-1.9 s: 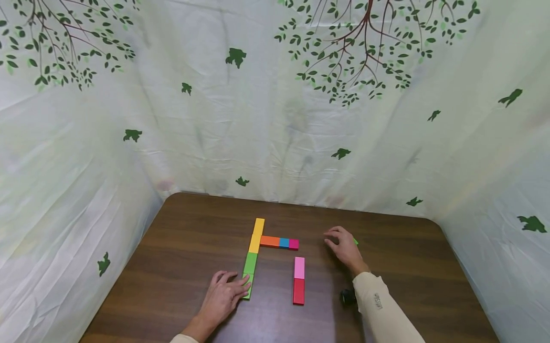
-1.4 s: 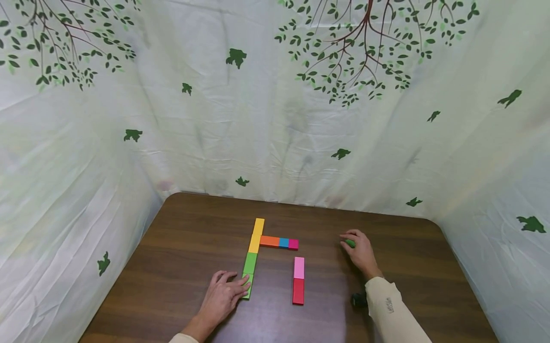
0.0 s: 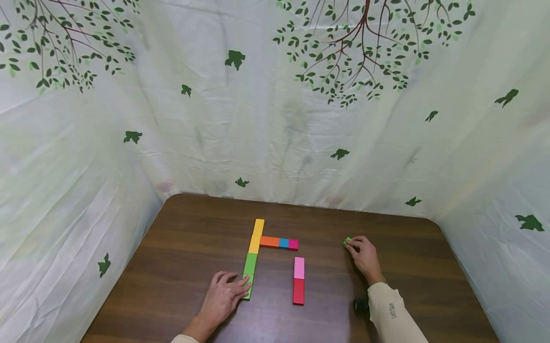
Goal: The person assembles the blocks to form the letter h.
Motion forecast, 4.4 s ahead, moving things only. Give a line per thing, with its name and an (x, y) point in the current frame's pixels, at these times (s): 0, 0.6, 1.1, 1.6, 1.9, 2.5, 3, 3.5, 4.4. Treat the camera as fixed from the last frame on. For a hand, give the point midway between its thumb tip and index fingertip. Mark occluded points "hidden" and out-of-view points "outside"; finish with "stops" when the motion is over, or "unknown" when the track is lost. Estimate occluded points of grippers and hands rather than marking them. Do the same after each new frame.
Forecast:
small green square block: (347, 242) (332, 244) (316, 247) (307, 250) (305, 251) (304, 252) (302, 252) (302, 253) (298, 255)
right hand: (337, 244) (322, 247) (308, 251) (299, 254) (297, 254) (296, 255) (295, 255) stops

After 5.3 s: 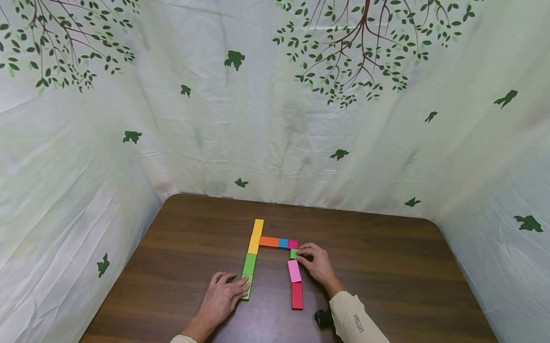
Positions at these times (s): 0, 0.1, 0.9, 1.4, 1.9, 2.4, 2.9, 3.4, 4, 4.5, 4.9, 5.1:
right hand: (288, 256) (288, 256) (287, 255) (287, 254) (287, 255) (288, 274) (287, 287) stops

